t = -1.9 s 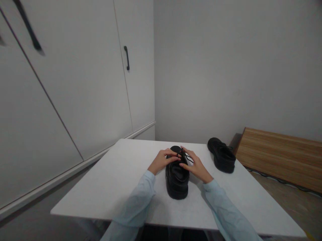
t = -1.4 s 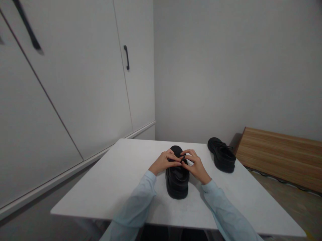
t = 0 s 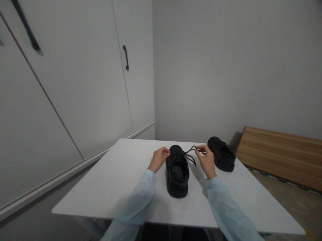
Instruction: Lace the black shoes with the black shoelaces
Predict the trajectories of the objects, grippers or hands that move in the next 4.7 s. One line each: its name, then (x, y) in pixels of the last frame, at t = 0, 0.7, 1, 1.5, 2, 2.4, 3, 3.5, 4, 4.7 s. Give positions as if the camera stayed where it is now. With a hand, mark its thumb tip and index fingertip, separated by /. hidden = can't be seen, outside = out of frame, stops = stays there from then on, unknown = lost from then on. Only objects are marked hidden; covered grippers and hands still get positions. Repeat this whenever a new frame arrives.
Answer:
black shoelace: (187, 153) (183, 155) (183, 155) (173, 150) (173, 153) (171, 153) (166, 148) (163, 144) (159, 146) (165, 152)
left hand: (170, 154)/(170, 154) (170, 153)/(170, 153) (169, 152)/(169, 152) (167, 147)/(166, 149) (170, 152)/(169, 152) (168, 155)/(169, 154) (162, 149)/(163, 149) (157, 141)/(158, 143) (154, 139)/(155, 142) (170, 152)/(171, 151)
right hand: (195, 149)/(196, 149) (182, 159)/(183, 152) stops

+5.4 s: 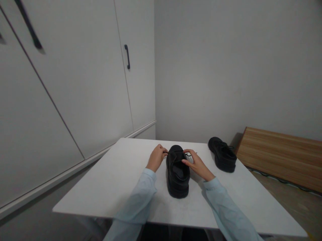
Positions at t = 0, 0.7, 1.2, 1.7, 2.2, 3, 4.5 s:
black shoelace: (166, 153) (164, 150) (162, 148) (163, 144) (165, 153) (163, 147) (162, 149)
left hand: (168, 154)/(169, 153) (167, 147)/(166, 148) (163, 142)/(161, 144) (165, 143)/(162, 145) (169, 155)/(170, 154) (161, 147)/(162, 147) (162, 147)/(161, 146)

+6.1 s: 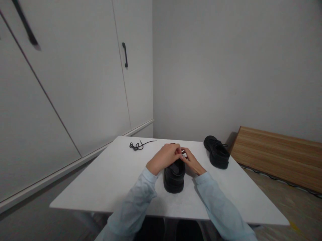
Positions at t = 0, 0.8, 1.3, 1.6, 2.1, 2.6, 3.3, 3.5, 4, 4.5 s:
gray insole: hidden hidden hidden hidden hidden (181, 177) (177, 171) (177, 170) (177, 169) (181, 174)
left hand: (180, 154)/(181, 155) (178, 166)/(178, 166) (179, 165)/(178, 166) (180, 163)/(179, 163) (178, 160)/(176, 155) (179, 168)/(178, 167) (176, 165)/(170, 161) (174, 168)/(171, 160) (171, 166)/(171, 158) (171, 164)/(171, 155)

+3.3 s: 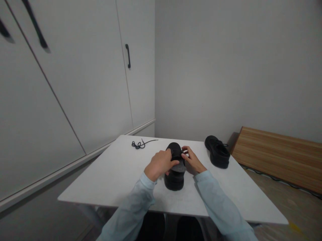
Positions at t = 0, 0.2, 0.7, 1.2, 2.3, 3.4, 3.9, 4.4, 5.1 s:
gray insole: (179, 167) (178, 166) (178, 165) (183, 168) (177, 154) (144, 140) (136, 146) (137, 143) (136, 147)
left hand: (177, 162)/(172, 159) (176, 165)/(172, 158) (173, 163)/(172, 156) (172, 160)/(173, 152) (171, 155)/(168, 152) (137, 145)/(137, 144) (129, 151)/(129, 151) (140, 147)/(139, 145) (179, 185)/(179, 170)

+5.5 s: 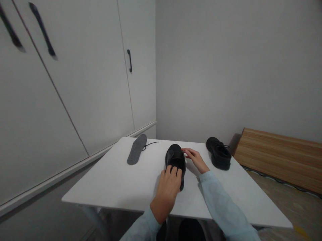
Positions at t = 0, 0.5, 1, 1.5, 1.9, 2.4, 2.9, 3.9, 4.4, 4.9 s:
black shoe: (175, 166) (175, 165) (165, 157) (141, 145) (135, 148) (133, 147) stops
black shoe: (219, 154) (219, 154) (219, 154) (219, 154) (219, 154) (219, 154) (219, 154) (218, 153) (215, 152) (213, 151)
left hand: (177, 186)/(180, 173) (176, 184)/(179, 172) (160, 172)/(165, 159) (137, 157)/(141, 148) (131, 159)/(134, 150) (128, 158)/(131, 148) (155, 151)/(157, 144) (169, 160)/(172, 160) stops
right hand: (186, 151)/(181, 149) (186, 158)/(183, 155) (185, 160)/(183, 158) (185, 160)/(183, 158) (185, 160)/(183, 158) (185, 160)/(183, 159) (185, 160)/(182, 158) (214, 150)/(215, 146) unknown

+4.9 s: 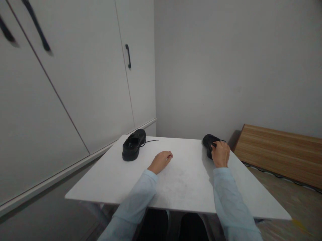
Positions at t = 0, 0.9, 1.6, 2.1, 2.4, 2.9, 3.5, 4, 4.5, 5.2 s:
black shoe: (214, 148) (188, 155) (181, 159) (180, 161) stops
black shoelace: (224, 142) (224, 142) (224, 142) (224, 142) (224, 142) (182, 153) (185, 152) (194, 153) (179, 151) (163, 148)
left hand: (170, 158)/(173, 158) (170, 155)/(172, 155) (177, 152)/(176, 143) (177, 155)/(179, 149) (177, 156)/(178, 150) (178, 156)/(178, 149) (177, 156)/(179, 149) (176, 157)/(178, 149) (176, 152)/(178, 150) (154, 141)/(154, 142)
right hand: (213, 146)/(213, 144) (181, 156)/(180, 156) (176, 164)/(174, 162) (176, 169)/(174, 162) (179, 164)/(176, 162) (180, 157)/(181, 151) (188, 148)/(187, 151) (204, 141)/(203, 145) (184, 153)/(181, 150) (184, 155)/(180, 152)

